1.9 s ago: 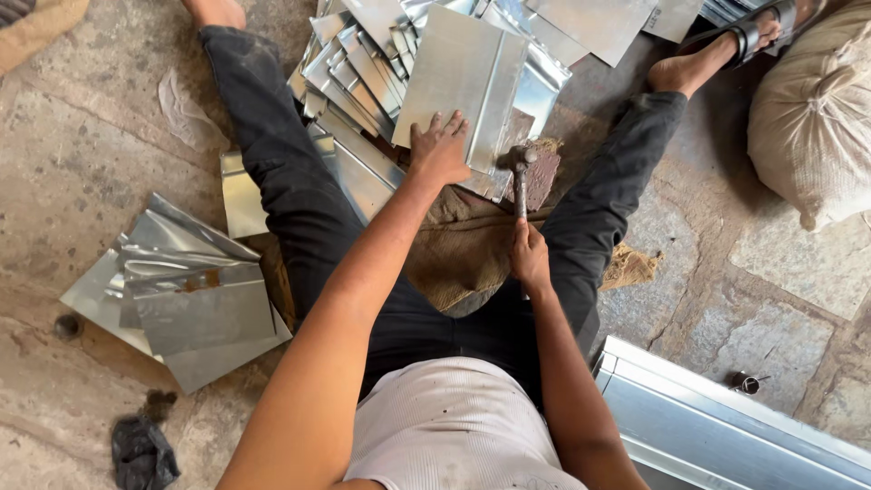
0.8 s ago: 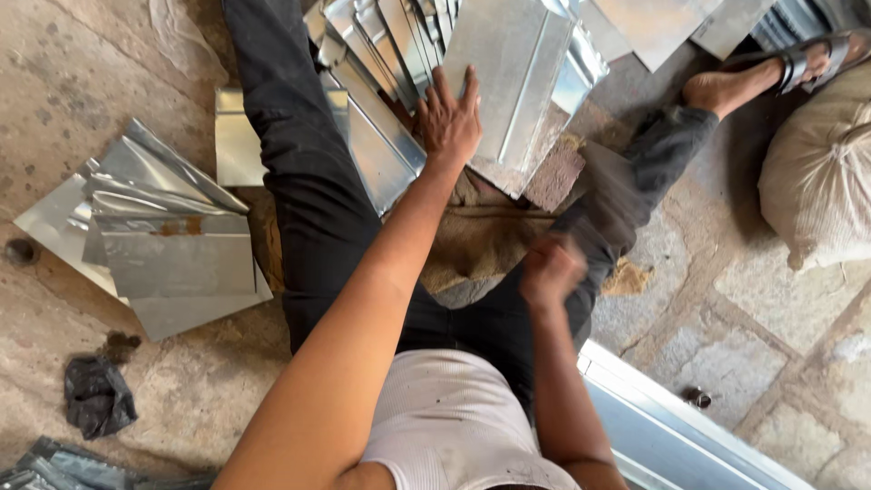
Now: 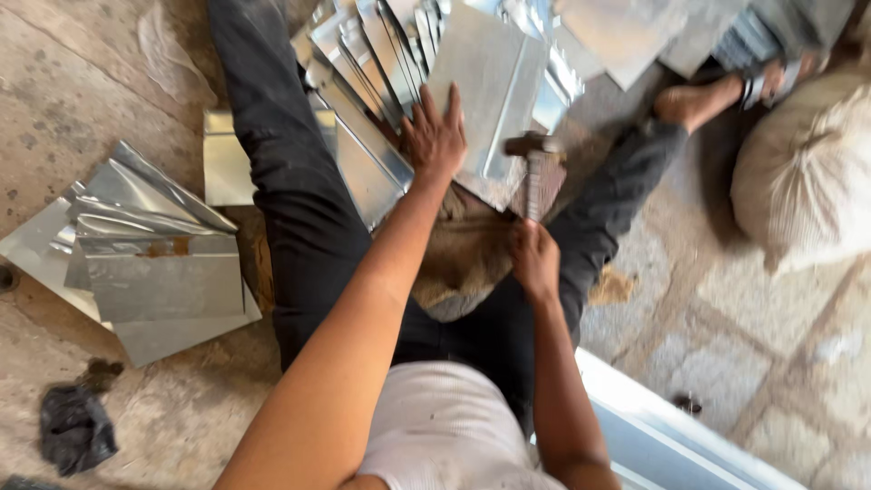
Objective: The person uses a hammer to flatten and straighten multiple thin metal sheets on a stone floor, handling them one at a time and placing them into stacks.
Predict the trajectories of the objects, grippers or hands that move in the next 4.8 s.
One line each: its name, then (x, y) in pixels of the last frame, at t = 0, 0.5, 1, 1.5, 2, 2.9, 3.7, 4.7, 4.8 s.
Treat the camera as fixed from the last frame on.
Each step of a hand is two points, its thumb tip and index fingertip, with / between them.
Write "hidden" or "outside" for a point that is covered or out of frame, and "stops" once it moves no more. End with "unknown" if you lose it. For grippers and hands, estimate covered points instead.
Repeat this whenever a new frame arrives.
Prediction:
metal hammer: (533, 181) (533, 197) (676, 255) (719, 222) (626, 180) (524, 171) (544, 203) (541, 183) (576, 203)
right hand: (539, 219)/(522, 235) (535, 228)/(526, 240) (602, 248)/(577, 239) (633, 256)/(600, 239) (594, 237)/(567, 240) (535, 211)/(526, 225) (541, 239)/(529, 240) (541, 227)/(523, 244) (557, 234)/(534, 244)

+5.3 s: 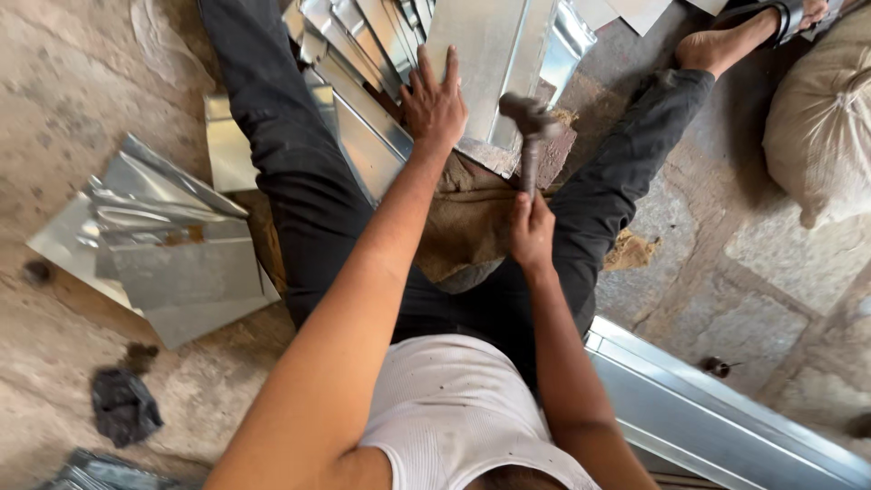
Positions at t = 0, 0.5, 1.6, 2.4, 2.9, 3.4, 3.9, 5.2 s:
metal hammer: (529, 157) (539, 189) (544, 190) (737, 248) (677, 149) (569, 155) (540, 164) (568, 157)
seamed rectangular metal sheet: (490, 65) (474, 59) (452, 134) (445, 94) (443, 102) (446, 101) (443, 93) (439, 98)
left hand: (455, 87)/(447, 48) (448, 80)/(440, 46) (489, 131)/(487, 93) (479, 83)/(476, 43) (479, 85)/(473, 45) (479, 83)/(475, 43) (476, 83)/(473, 43) (470, 80)/(467, 41)
right hand: (523, 194)/(518, 206) (517, 212)/(520, 226) (521, 219)/(522, 227) (633, 246)/(624, 229) (639, 216)/(594, 221) (574, 203)/(551, 224) (560, 200)/(542, 218) (568, 202)/(550, 221)

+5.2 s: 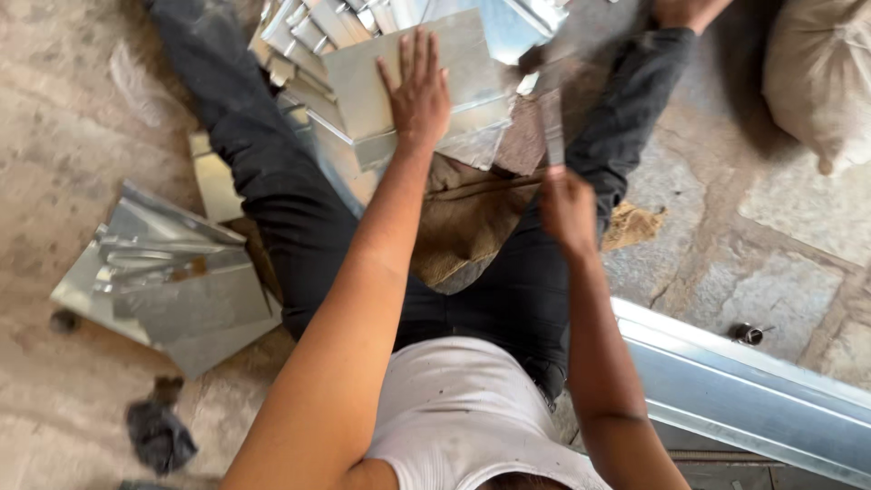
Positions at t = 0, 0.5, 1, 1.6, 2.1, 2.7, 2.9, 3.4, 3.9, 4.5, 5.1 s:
metal hammer: (551, 120) (515, 131) (533, 110) (580, 115) (619, 109) (597, 114) (536, 131) (555, 154) (559, 162) (561, 146) (781, 249)
seamed rectangular metal sheet: (416, 88) (413, 87) (414, 84) (419, 86) (418, 92) (419, 94) (420, 92) (425, 92) (453, 87) (443, 111) (432, 118)
left hand: (443, 63)/(431, 26) (442, 67)/(429, 30) (442, 68)/(428, 30) (443, 69)/(431, 32) (447, 73)/(435, 35) (447, 68)/(433, 31) (446, 74)/(434, 37) (466, 125)/(449, 79) (417, 116)/(424, 102) (465, 104)/(461, 59) (458, 99)/(451, 57)
right hand: (559, 167)/(547, 190) (535, 169)/(527, 187) (545, 161)/(537, 181) (560, 184)/(540, 202) (588, 179)/(567, 204) (568, 171)/(552, 190) (550, 173)/(544, 190) (556, 190)/(538, 214) (561, 192)/(540, 214) (550, 184)/(538, 206) (675, 241)/(677, 206)

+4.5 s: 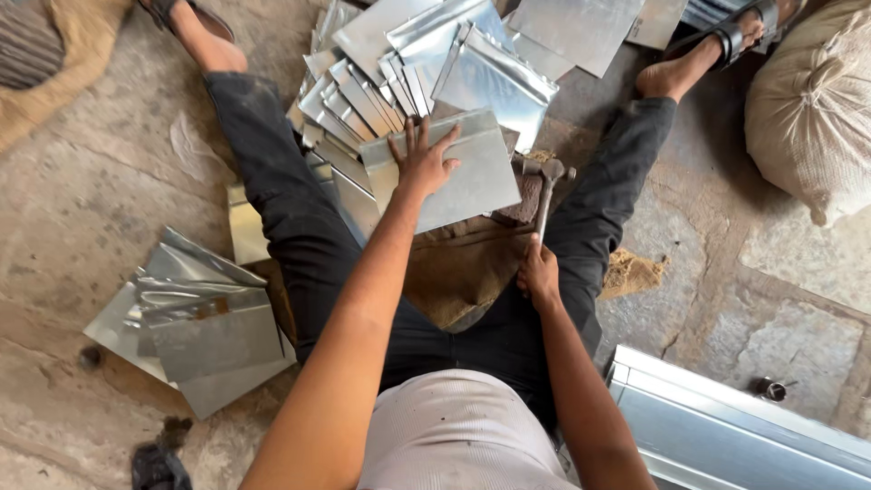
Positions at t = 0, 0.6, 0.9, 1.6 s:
metal hammer: (544, 203) (722, 272) (563, 180) (489, 159)
right hand: (537, 236)/(527, 256) (636, 272)/(636, 241) (533, 220)/(530, 220) (510, 200)/(510, 216)

